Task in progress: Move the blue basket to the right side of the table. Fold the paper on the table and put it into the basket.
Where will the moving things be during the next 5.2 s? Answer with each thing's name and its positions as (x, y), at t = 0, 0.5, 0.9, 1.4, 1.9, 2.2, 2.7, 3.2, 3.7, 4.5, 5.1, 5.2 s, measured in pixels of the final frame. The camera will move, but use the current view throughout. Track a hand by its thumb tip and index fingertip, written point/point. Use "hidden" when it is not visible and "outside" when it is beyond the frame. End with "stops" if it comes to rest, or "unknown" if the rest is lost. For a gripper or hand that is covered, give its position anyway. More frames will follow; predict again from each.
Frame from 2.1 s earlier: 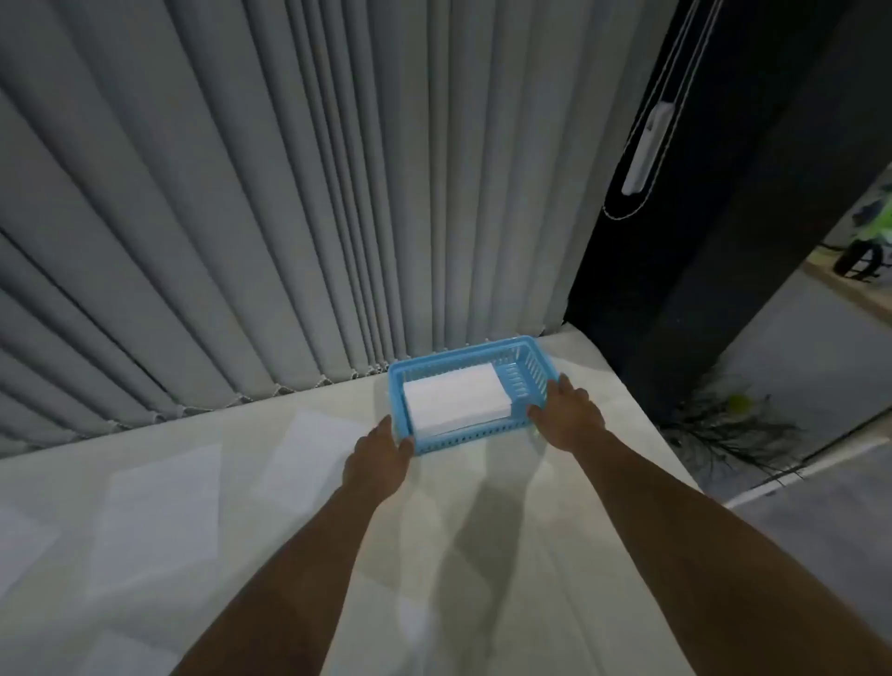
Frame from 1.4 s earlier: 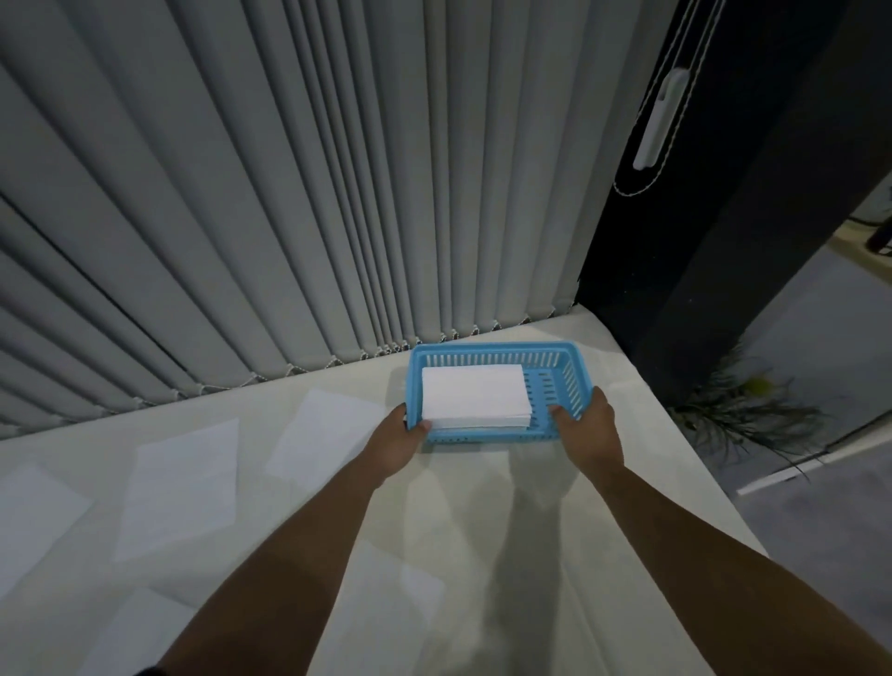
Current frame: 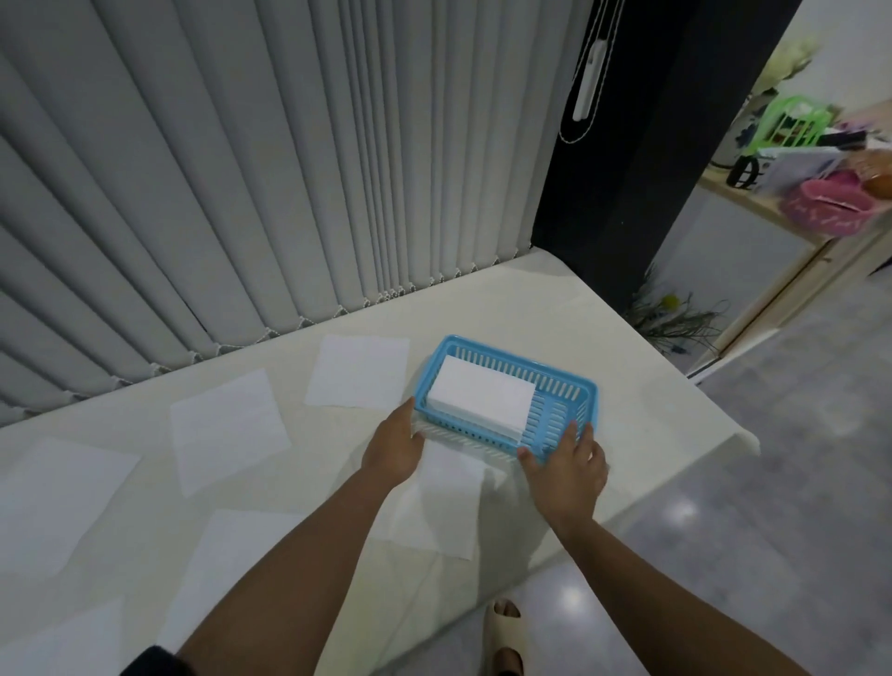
white paper sheet: (433, 499) (433, 499) (430, 504) (407, 506) (413, 514) (413, 513) (412, 506) (386, 453) (446, 384) (487, 398) stops
left hand: (423, 429)/(413, 396) (361, 491)/(344, 475) (366, 503)/(349, 492) (329, 504)/(334, 495) (385, 524)/(389, 524) (377, 517)/(376, 506) (391, 497)/(382, 495) (367, 467)/(368, 469) (385, 381)/(381, 388) (413, 371)/(430, 367) stops
right hand: (522, 447)/(576, 422) (412, 436)/(402, 413) (389, 452)/(364, 439) (378, 438)/(374, 443) (462, 479)/(453, 481) (468, 507)/(461, 500) (460, 512)/(455, 500) (389, 468)/(389, 472) (465, 407)/(472, 426) (537, 409)/(534, 413) (528, 398)/(527, 402) (527, 398)/(526, 401)

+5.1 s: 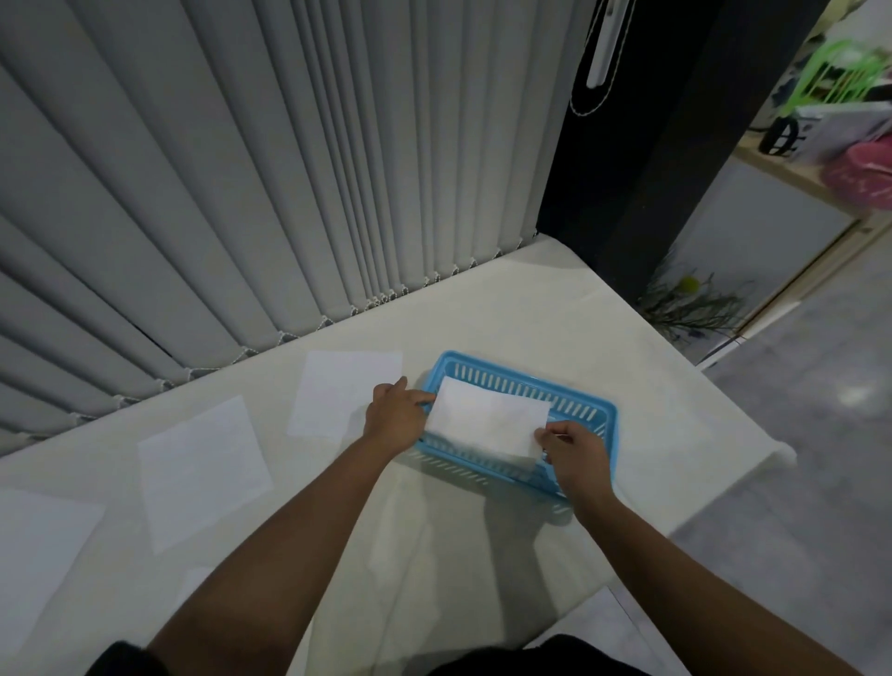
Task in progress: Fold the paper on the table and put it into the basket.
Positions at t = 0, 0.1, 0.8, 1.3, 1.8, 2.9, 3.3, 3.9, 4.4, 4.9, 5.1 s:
white paper sheet: (343, 394) (343, 394) (343, 394) (343, 394) (343, 394) (335, 390) (332, 403) (361, 400) (373, 404) (365, 395) (344, 382)
left hand: (411, 402)/(432, 392) (410, 401)/(433, 391) (418, 404)/(427, 396) (468, 424)/(457, 382) (474, 429)/(447, 381) (301, 415)/(285, 403) (282, 410)/(294, 402) (341, 397)/(340, 403) (343, 396)/(337, 393) (352, 392)/(344, 390) (345, 389)/(340, 387)
right hand: (538, 428)/(538, 433) (538, 429)/(537, 432) (545, 435)/(552, 432) (498, 444)/(517, 402) (516, 452)/(529, 406) (341, 363)/(328, 350) (327, 367)/(306, 366) (381, 362)/(377, 366) (401, 371)/(384, 377) (390, 380)/(377, 383) (383, 409)/(386, 430)

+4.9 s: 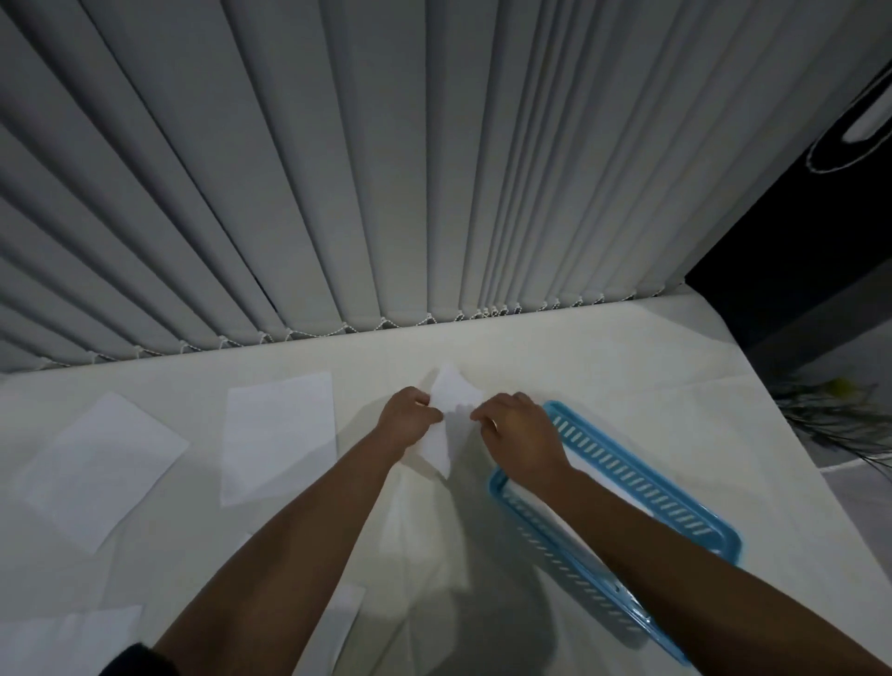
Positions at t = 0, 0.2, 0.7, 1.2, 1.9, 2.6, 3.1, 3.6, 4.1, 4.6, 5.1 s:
blue plastic basket: (616, 518) (616, 518) (616, 518) (616, 518) (616, 518) (616, 518) (616, 518) (616, 518) (616, 518) (612, 521) (537, 510)
white paper sheet: (453, 418) (440, 407) (498, 459) (606, 502) (602, 524) (589, 507) (591, 509) (592, 512) (593, 512) (595, 517) (510, 515)
left hand: (440, 411)/(432, 404) (440, 413)/(435, 409) (462, 428)/(468, 422) (542, 453)/(542, 444) (519, 467)/(523, 468) (496, 451)/(522, 445) (502, 456)/(525, 448) (551, 466)/(555, 428) (571, 509)/(556, 438) (537, 457)/(522, 444) (445, 455)/(440, 450)
right hand: (488, 417)/(471, 413) (475, 453)/(472, 475) (540, 488)/(548, 518) (655, 527)/(655, 565) (653, 534)/(660, 566) (641, 527)/(635, 538) (647, 538)/(645, 557) (624, 529)/(640, 496) (599, 560)/(628, 505) (681, 569)/(720, 559) (587, 549)/(647, 527)

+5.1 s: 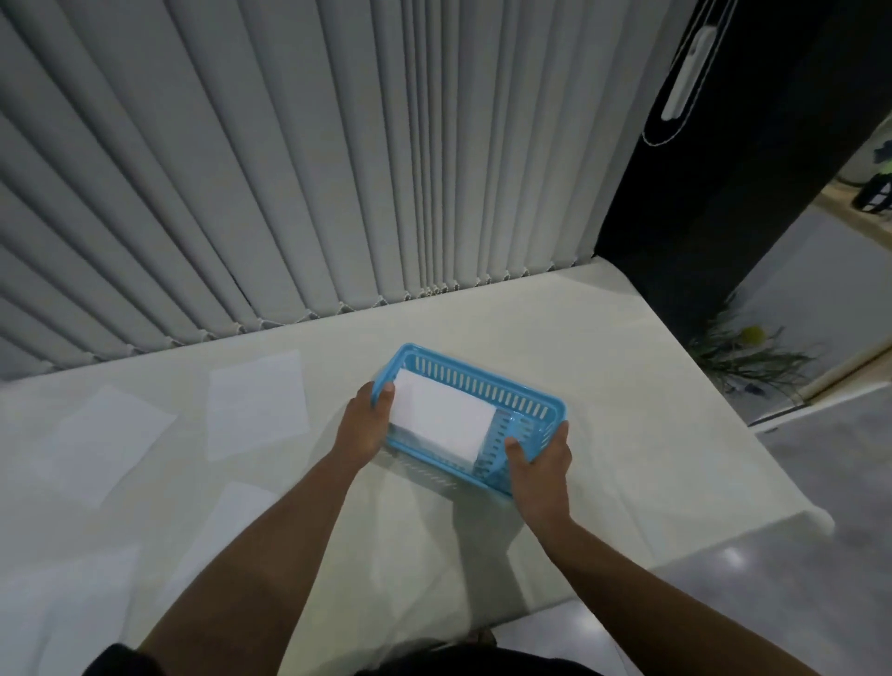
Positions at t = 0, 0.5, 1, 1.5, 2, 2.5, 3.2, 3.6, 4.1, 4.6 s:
blue plastic basket: (468, 420) (415, 438) (406, 443) stops
white paper sheet: (440, 415) (380, 435) (362, 438) (362, 438) (362, 438) (362, 438) (362, 438) (362, 438) (362, 438) hidden
white paper sheet: (230, 530) (230, 530) (230, 530) (230, 530) (301, 548) (282, 563) (292, 564) (269, 516) (273, 458) (356, 413)
left hand: (389, 383)/(389, 389) (334, 405)/(320, 396) (255, 460)/(246, 440) (189, 574)/(170, 550) (181, 569)/(190, 567) (207, 570)/(207, 568) (239, 560)/(231, 549) (220, 517)/(214, 518) (205, 466)/(215, 461) (277, 399)/(281, 416)
right hand: (506, 438)/(557, 422) (434, 471)/(501, 448) (357, 480)/(385, 435) (255, 514)/(238, 482) (229, 506)/(215, 493) (241, 506)/(239, 509) (317, 585)/(314, 561) (293, 549)/(305, 555) (261, 478)/(266, 480) (384, 446)/(388, 449)

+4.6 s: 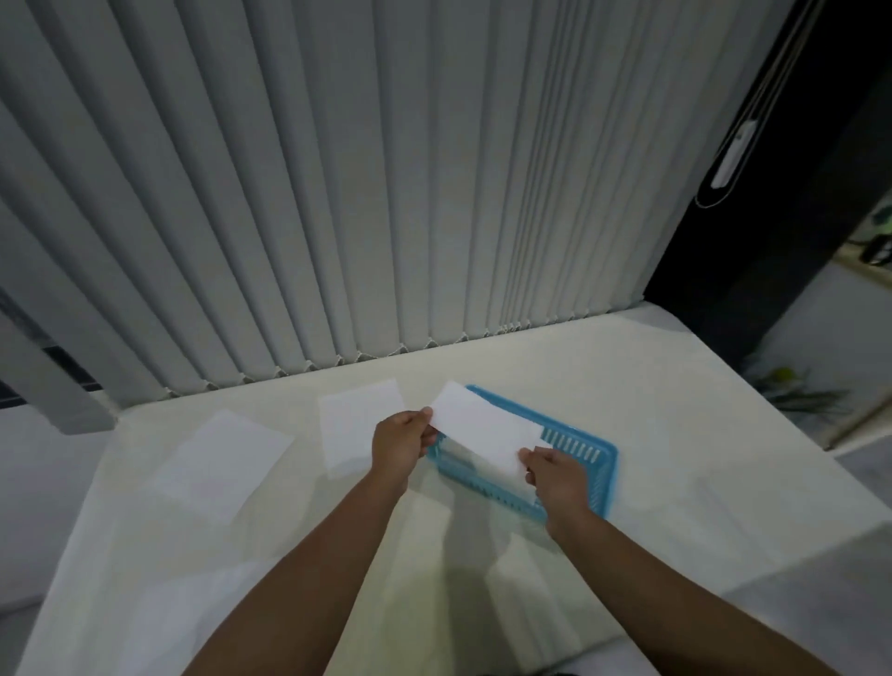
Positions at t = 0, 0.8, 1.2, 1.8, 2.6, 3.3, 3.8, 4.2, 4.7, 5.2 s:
white paper sheet: (485, 426) (500, 447) (500, 446) (501, 449) (497, 446) (488, 440) stops
white paper sheet: (360, 425) (360, 425) (360, 425) (360, 425) (360, 425) (360, 425) (360, 425) (364, 429) (370, 430) (372, 442)
left hand: (427, 409)/(435, 423) (437, 425)/(455, 415) (439, 426)/(454, 419) (468, 419)/(470, 392) (474, 446)/(461, 415) (399, 453)/(380, 426) (346, 423)/(330, 408) (347, 400)/(338, 383) (341, 403)/(339, 401) (353, 454)/(355, 447)
right hand: (522, 453)/(523, 457) (543, 458)/(545, 464) (541, 457)/(541, 462) (533, 449)/(547, 435) (519, 474)/(538, 441) (503, 432)/(496, 402) (399, 394)/(405, 370) (385, 391)/(387, 377) (392, 389)/(389, 384) (404, 426)/(402, 434)

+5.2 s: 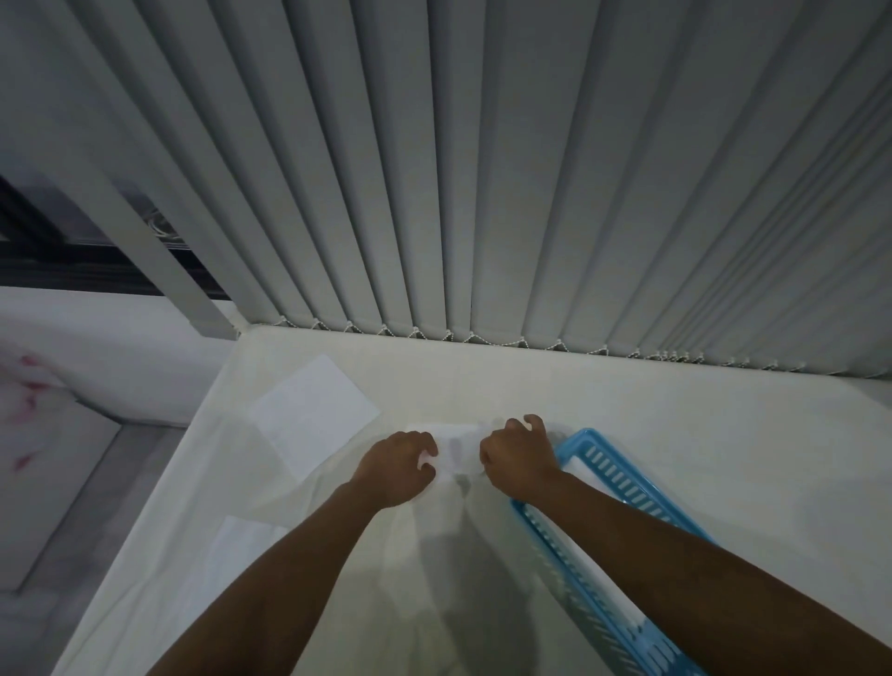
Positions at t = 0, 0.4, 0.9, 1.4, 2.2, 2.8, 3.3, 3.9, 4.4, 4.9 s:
white paper sheet: (454, 450) (459, 444) (458, 459) (468, 433) (612, 482) (611, 538) (607, 531) stops
left hand: (429, 463)/(434, 452) (448, 439)/(448, 411) (439, 436)/(440, 438) (471, 452)/(464, 433) (566, 473)/(565, 492) (526, 465)/(553, 468) stops
right hand: (493, 451)/(489, 455) (471, 460)/(484, 429) (484, 455)/(491, 437) (507, 488)/(510, 499) (667, 532)/(661, 542) (673, 598)/(681, 627) (661, 587)/(672, 613) (660, 578)/(674, 609) (655, 582)/(669, 610) (660, 571)/(676, 582)

